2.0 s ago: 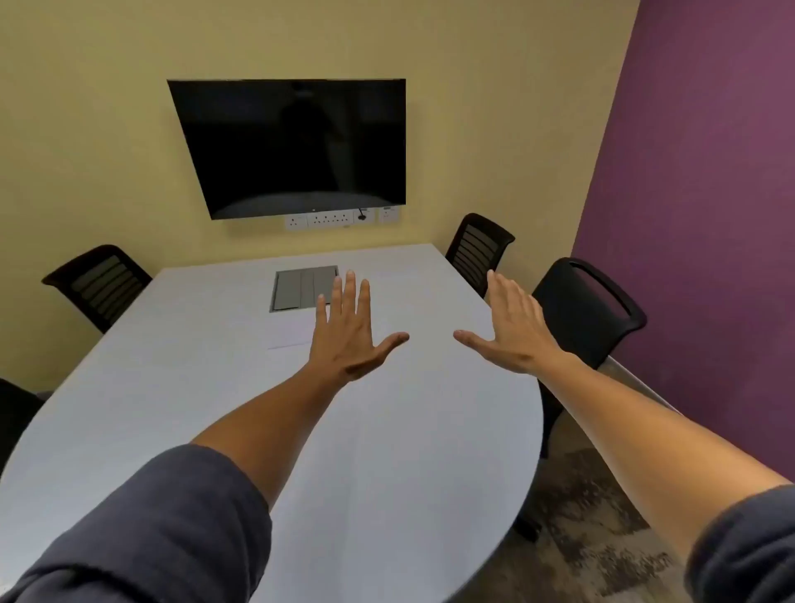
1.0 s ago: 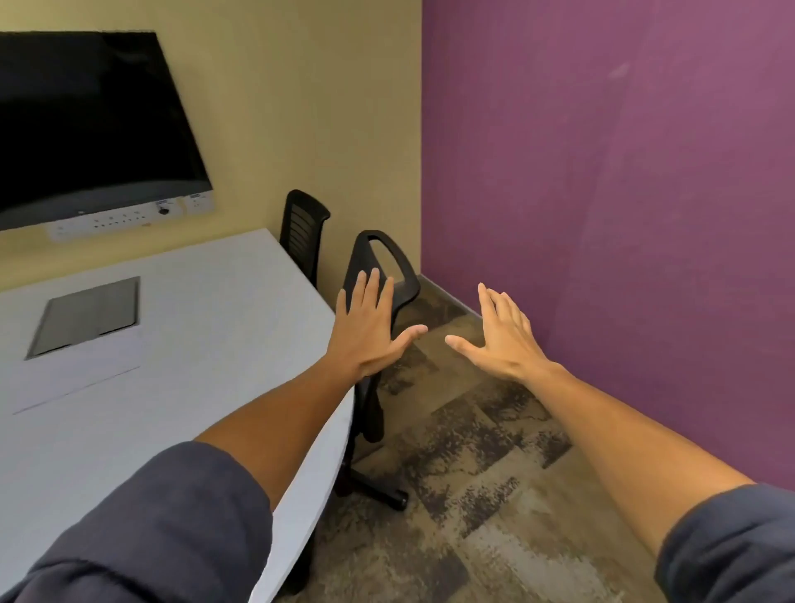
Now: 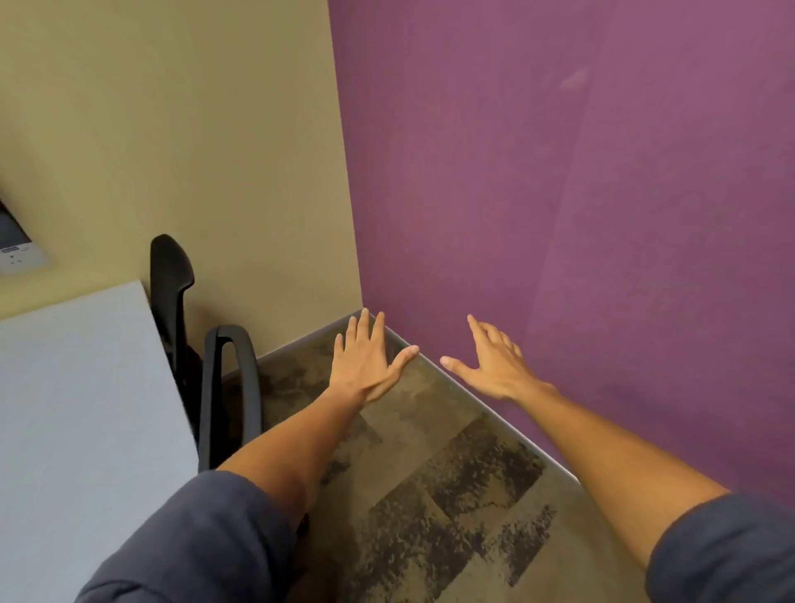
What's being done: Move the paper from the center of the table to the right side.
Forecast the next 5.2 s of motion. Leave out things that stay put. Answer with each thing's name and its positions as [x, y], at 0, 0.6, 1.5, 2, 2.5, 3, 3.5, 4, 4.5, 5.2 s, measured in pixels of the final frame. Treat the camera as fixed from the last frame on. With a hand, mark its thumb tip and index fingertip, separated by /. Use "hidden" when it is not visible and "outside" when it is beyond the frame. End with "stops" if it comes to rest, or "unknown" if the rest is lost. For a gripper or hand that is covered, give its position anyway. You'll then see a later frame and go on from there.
left hand: [416, 343]/[379, 310] [350, 278]/[316, 271] [190, 248]/[148, 263] [113, 288]/[63, 320] [31, 339]/outside outside outside outside outside outside
right hand: [443, 358]/[472, 314] [362, 281]/[377, 260] [212, 241]/[205, 227] [130, 265]/[109, 252] [54, 310]/[27, 305] outside outside outside outside outside

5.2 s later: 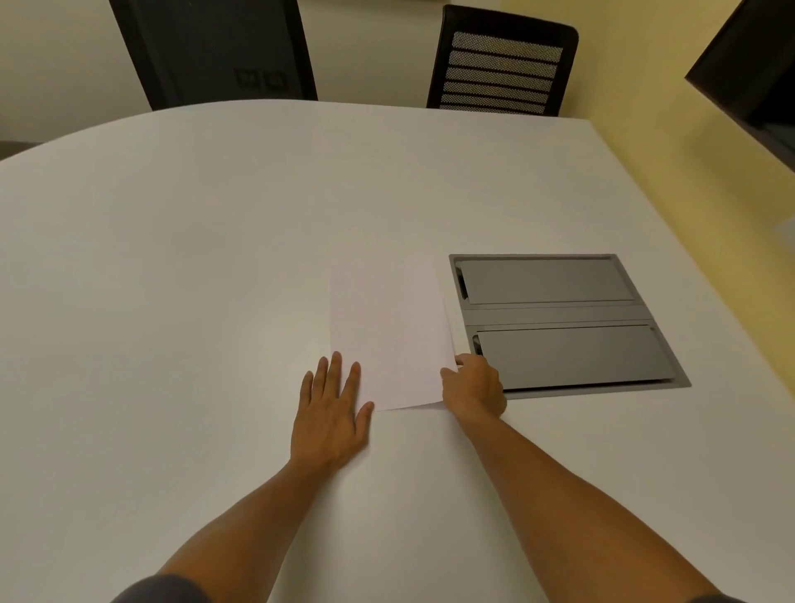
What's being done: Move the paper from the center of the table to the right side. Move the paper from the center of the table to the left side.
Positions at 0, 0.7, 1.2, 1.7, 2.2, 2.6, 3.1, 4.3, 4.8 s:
white sheet of paper: [390, 329] [406, 329] [461, 360] [562, 493] outside [614, 585] [675, 531] stops
left hand: [367, 399]/[352, 361] [368, 400]/[338, 361] [373, 403]/[346, 365] [544, 543]/[535, 473] outside outside/[630, 584] outside/[581, 505] [473, 510]/[428, 413] [397, 425]/[356, 368]
right hand: [449, 368]/[457, 363] [473, 369]/[467, 365] [552, 409]/[542, 409] [710, 593]/[699, 586] outside outside outside [523, 551]/[562, 485] [426, 415]/[461, 373]

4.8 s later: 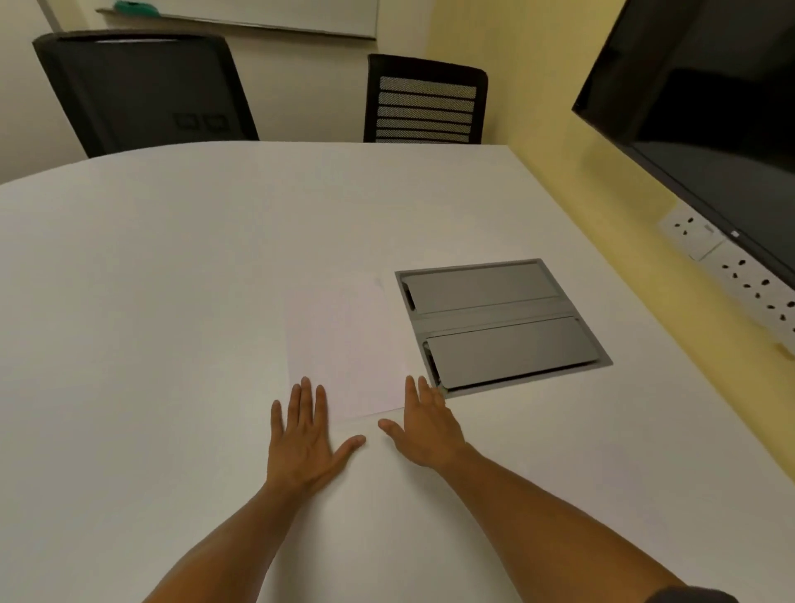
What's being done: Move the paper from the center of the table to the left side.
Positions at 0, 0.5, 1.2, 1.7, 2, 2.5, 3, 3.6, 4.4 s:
white sheet of paper: [350, 344] [350, 344] [354, 346] [356, 337] [352, 350] [251, 508] outside outside outside
left hand: [358, 431]/[315, 383] [355, 430]/[317, 385] [351, 428]/[314, 381] [355, 433]/[315, 380] [293, 443]/[259, 390] outside/[183, 525] outside outside outside
right hand: [384, 418]/[413, 376] [398, 371]/[410, 364] [413, 371]/[411, 374] [417, 368]/[414, 371] [414, 391]/[418, 388] [331, 563]/[336, 560] outside outside outside

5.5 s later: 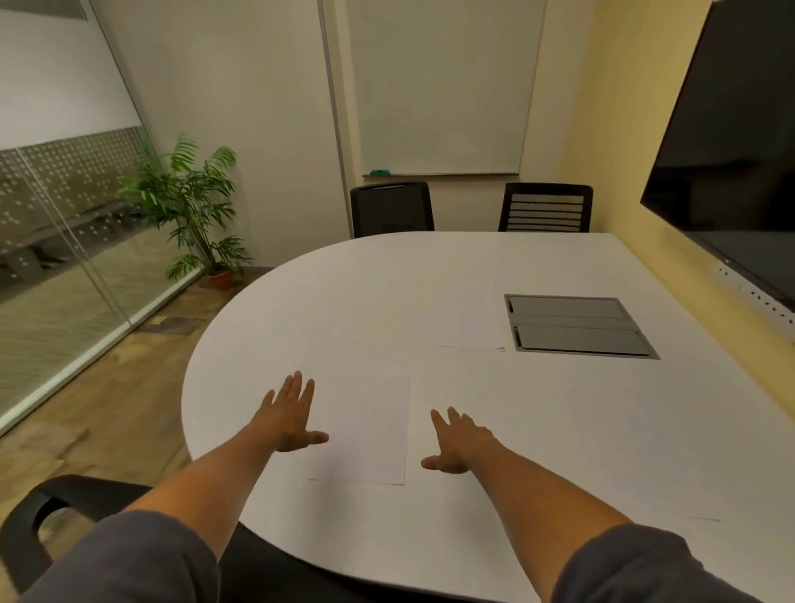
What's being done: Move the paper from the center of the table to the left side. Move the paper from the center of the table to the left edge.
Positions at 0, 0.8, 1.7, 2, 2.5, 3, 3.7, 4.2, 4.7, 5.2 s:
left hand: [328, 431]/[307, 375] [80, 458]/[40, 416] outside outside outside [68, 261]/[67, 244] [203, 220]/[215, 205] [247, 215]/[266, 203] [288, 231]/[313, 220] [318, 249]/[347, 245]
right hand: [424, 459]/[437, 407] [229, 426]/[256, 375] [35, 362]/[75, 320] [25, 318]/[74, 289] [32, 284]/[82, 264] [83, 257]/[123, 245] [213, 222]/[248, 221] [253, 221]/[279, 222] [293, 242]/[316, 243] [313, 265]/[332, 269]

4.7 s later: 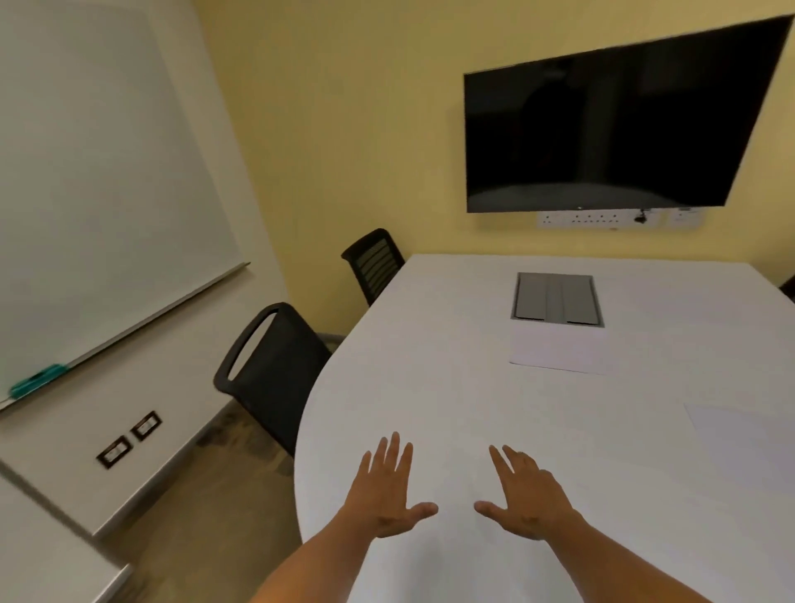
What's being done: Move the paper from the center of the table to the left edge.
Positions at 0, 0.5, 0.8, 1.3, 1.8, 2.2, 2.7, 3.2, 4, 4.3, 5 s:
white sheet of paper: [559, 348] [559, 348] [559, 348] [559, 348] [559, 348] [559, 348] [559, 348] [559, 350] [553, 344] [513, 344] [400, 408]
left hand: [435, 502]/[406, 440] [474, 458]/[470, 408] [473, 404]/[475, 368] [480, 385]/[489, 356] [511, 360]/[520, 344] [532, 355]/[539, 338] [531, 358]/[537, 345] [530, 358]/[537, 345] [507, 331]/[491, 320] [465, 335]/[456, 326] [354, 396]/[351, 387]
right hand: [475, 497]/[496, 442] [506, 482]/[536, 441] [494, 438]/[533, 415] [488, 387]/[516, 375] [556, 365]/[582, 367] [564, 360]/[599, 361] [561, 362]/[603, 362] [581, 355]/[627, 361] [559, 361]/[576, 366] [526, 351]/[532, 354] [433, 400]/[435, 408]

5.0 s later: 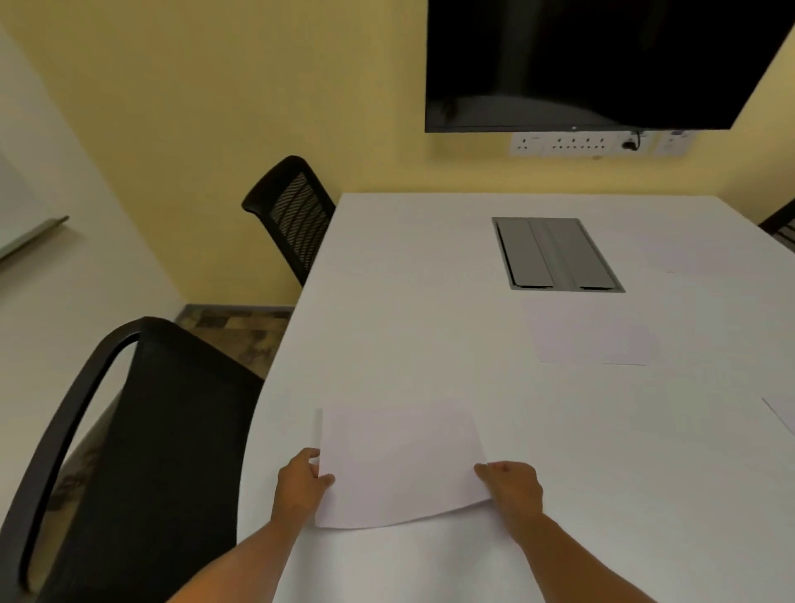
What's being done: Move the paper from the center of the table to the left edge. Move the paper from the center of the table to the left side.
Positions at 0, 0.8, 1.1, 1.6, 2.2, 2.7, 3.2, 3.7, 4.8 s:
left hand: [331, 480]/[319, 457] [360, 479]/[324, 421] [368, 470]/[341, 425] [323, 492]/[276, 401] outside outside outside [32, 226]/[21, 194] [290, 167]/[315, 143]
right hand: [477, 472]/[483, 485] [428, 485]/[470, 432] [416, 480]/[474, 421] [361, 487]/[441, 404] [72, 518]/[197, 383] outside outside/[22, 236] [88, 206]/[145, 171] [318, 207]/[359, 199]

